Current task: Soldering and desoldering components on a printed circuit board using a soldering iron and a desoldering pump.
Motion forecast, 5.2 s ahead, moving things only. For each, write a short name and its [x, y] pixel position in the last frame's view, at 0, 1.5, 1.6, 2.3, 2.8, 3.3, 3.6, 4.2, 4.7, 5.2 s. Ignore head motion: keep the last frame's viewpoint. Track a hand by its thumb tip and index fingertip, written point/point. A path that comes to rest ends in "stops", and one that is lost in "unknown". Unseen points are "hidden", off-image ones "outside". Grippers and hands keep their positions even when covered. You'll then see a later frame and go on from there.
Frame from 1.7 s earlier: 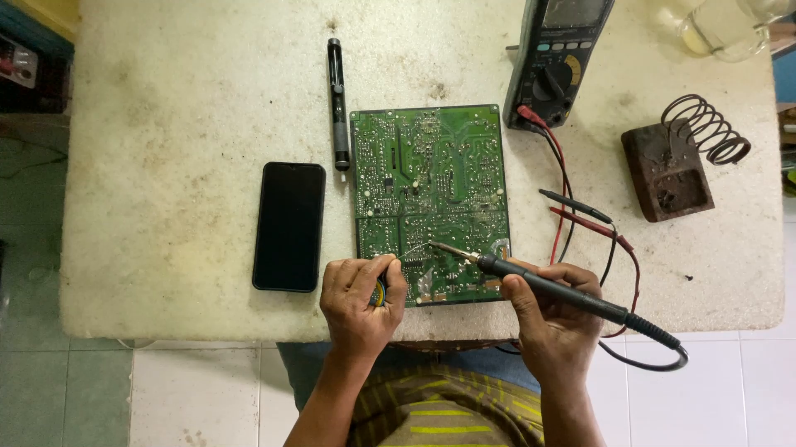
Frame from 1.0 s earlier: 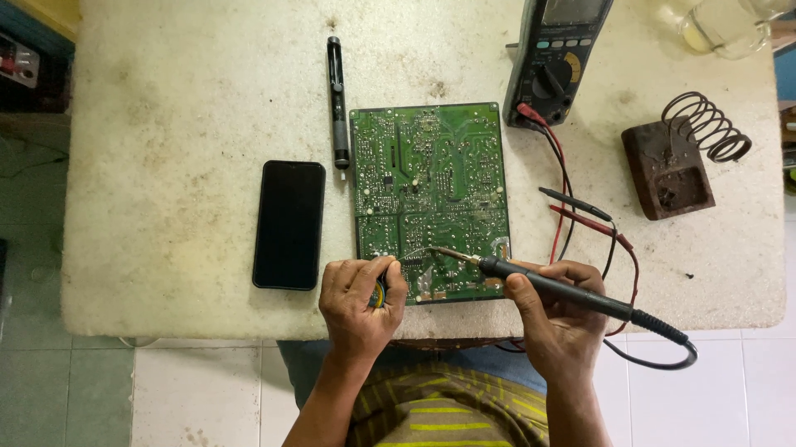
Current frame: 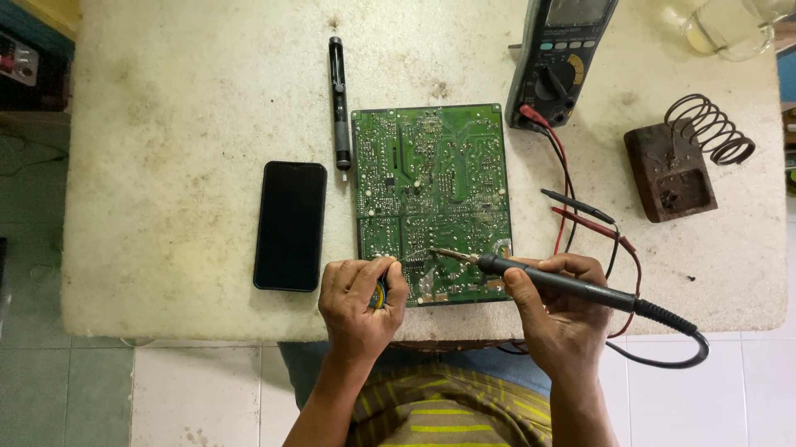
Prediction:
black soldering iron: [556, 284] [546, 325] [551, 322] [552, 327] [570, 303] [566, 300] [558, 298] [562, 292] [561, 290] [569, 303]
small spool of solder wire: [378, 294] [431, 358] [438, 361] [395, 314] [397, 290] [398, 290] [400, 290] stops
left hand: [396, 267]/[393, 262] [474, 339]/[471, 340] [486, 354]/[474, 361] [426, 296]/[425, 302] [421, 264]/[413, 265] [421, 263]/[415, 262] [424, 264]/[417, 266] [425, 265]/[417, 267] stops
right hand: [512, 276]/[544, 269] [522, 347]/[520, 338] [528, 345]/[526, 336] [531, 322]/[529, 314] [546, 300]/[568, 294] [544, 284]/[557, 278] [535, 284]/[550, 278] [539, 277]/[550, 275] [540, 275]/[550, 275] [548, 286]/[561, 284]

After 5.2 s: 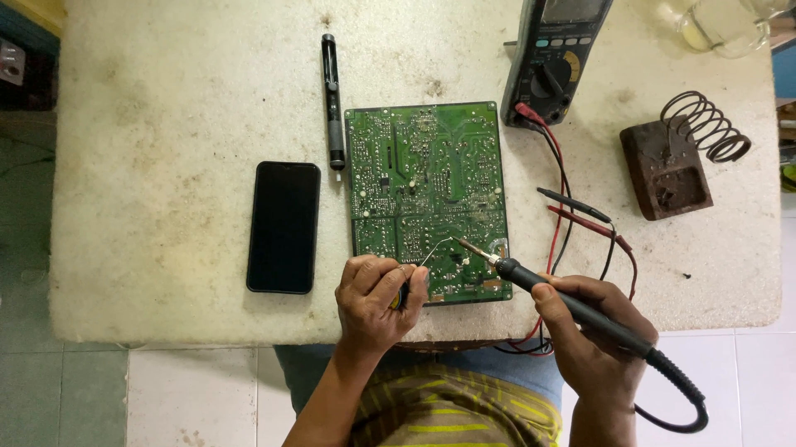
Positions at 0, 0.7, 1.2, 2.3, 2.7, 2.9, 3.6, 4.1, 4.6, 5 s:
black soldering iron: [565, 303] [559, 300] [558, 303] [562, 312] [563, 310] [562, 310] outside [751, 213] [730, 211] [727, 208]
small spool of solder wire: [397, 297] [398, 296] [397, 296] [398, 305] [400, 305] [401, 304] [326, 273] [363, 161] [389, 80] [391, 76]
left hand: [424, 269]/[416, 271] [423, 270]/[415, 272] [423, 269]/[415, 273] [424, 279]/[414, 286] [424, 278]/[416, 284] [424, 277]/[416, 285] [338, 239]/[335, 242] [390, 60]/[377, 67] [360, 83]/[377, 95] [427, 137]/[421, 102]
right hand: [544, 286]/[557, 283] [539, 283]/[548, 282] [537, 287]/[546, 285] [538, 295]/[547, 293] [540, 294]/[550, 293] [540, 294]/[550, 293] outside [765, 206]/[767, 221] [760, 230]/[714, 219] [741, 228]/[700, 210]

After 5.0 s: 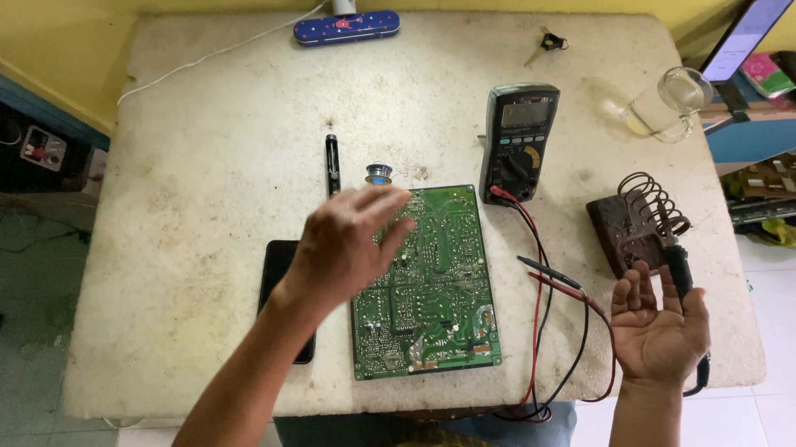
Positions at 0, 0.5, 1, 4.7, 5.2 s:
left hand: [413, 223]/[407, 194] [487, 430]/[480, 421] [392, 362]/[362, 327] unknown
right hand: [698, 290]/[663, 274] [671, 331]/[686, 317] [474, 362]/[500, 310] [477, 355]/[489, 323] [477, 353]/[488, 324]

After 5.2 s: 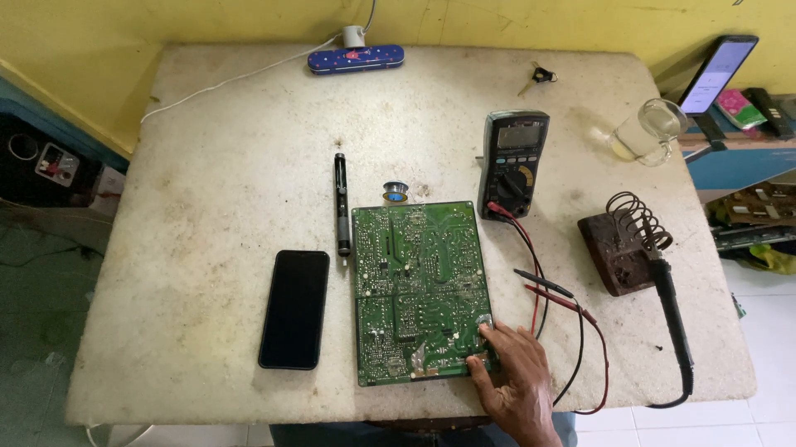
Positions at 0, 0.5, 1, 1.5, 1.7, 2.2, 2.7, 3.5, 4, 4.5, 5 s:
green printed circuit board: [422, 289] [422, 289] [422, 289] [422, 289] [422, 289] [418, 286] [418, 258] stops
right hand: [472, 358]/[483, 330] [472, 358]/[482, 329] [468, 359]/[480, 329] [468, 359]/[479, 331] [457, 378]/[492, 320] [454, 381]/[494, 314] [448, 349]/[488, 287] stops

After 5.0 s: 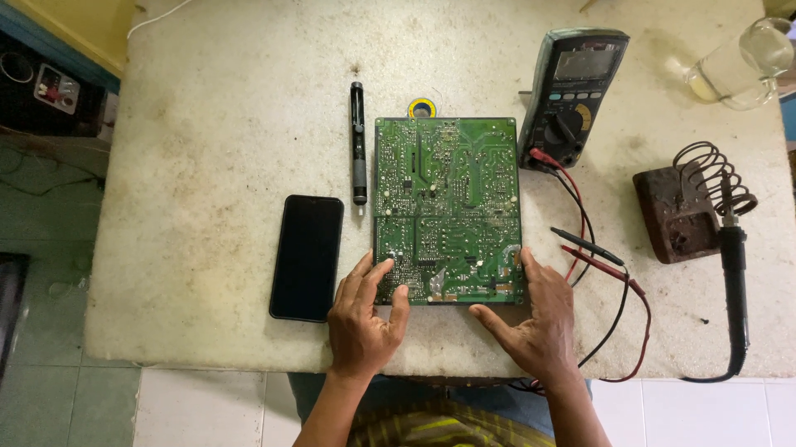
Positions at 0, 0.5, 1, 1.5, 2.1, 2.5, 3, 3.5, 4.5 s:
small spool of solder wire: [422, 109] [422, 109] [422, 109] [422, 109] hidden hidden hidden [466, 431] [406, 345]
left hand: [403, 290]/[391, 264] [406, 290]/[391, 264] [406, 291]/[391, 263] [369, 221]/[358, 195] [432, 86]/[426, 80] [513, 310]/[498, 321] [495, 393]/[482, 395] [509, 433]/[533, 410] [443, 335]/[441, 338]
right hand: [475, 311]/[525, 249] [512, 319]/[546, 273] [592, 267]/[605, 262] [586, 370]/[583, 336] [608, 407]/[613, 380] [548, 420]/[565, 352] outside/[501, 439] [539, 418]/[558, 371] [657, 307]/[662, 284]

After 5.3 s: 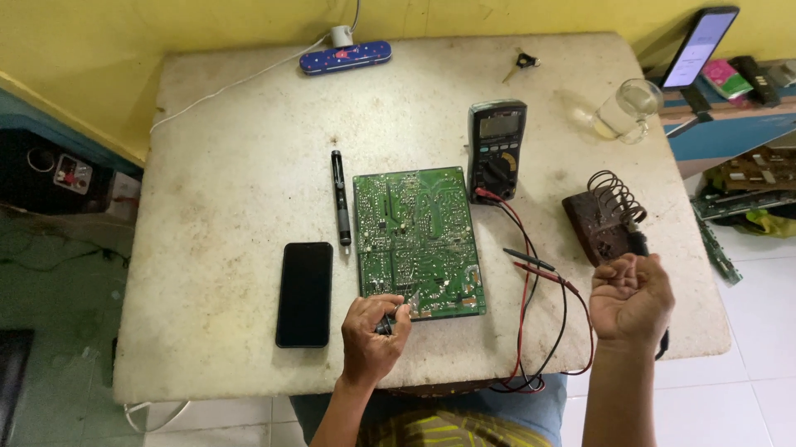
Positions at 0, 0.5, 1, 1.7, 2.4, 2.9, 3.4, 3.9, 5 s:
black soldering iron: [643, 261] [643, 260] [712, 311] [559, 316] [570, 358] [568, 345] [569, 327] [557, 320] [533, 325]
small spool of solder wire: [384, 325] [384, 318] [384, 314] [389, 305] [400, 332] [433, 312] [438, 300] stops
left hand: [405, 309]/[402, 315] [409, 306]/[400, 313] [409, 299]/[398, 315] [412, 288]/[402, 308] [423, 317]/[411, 334] [453, 297]/[440, 316] [454, 284]/[445, 303] stops
right hand: [639, 257]/[655, 252] [658, 264]/[639, 277] [744, 336]/[732, 329] [538, 315]/[546, 299] [541, 345]/[554, 338] [543, 319]/[544, 318] [546, 301]/[545, 307] [534, 295]/[533, 300] [505, 299]/[513, 297]

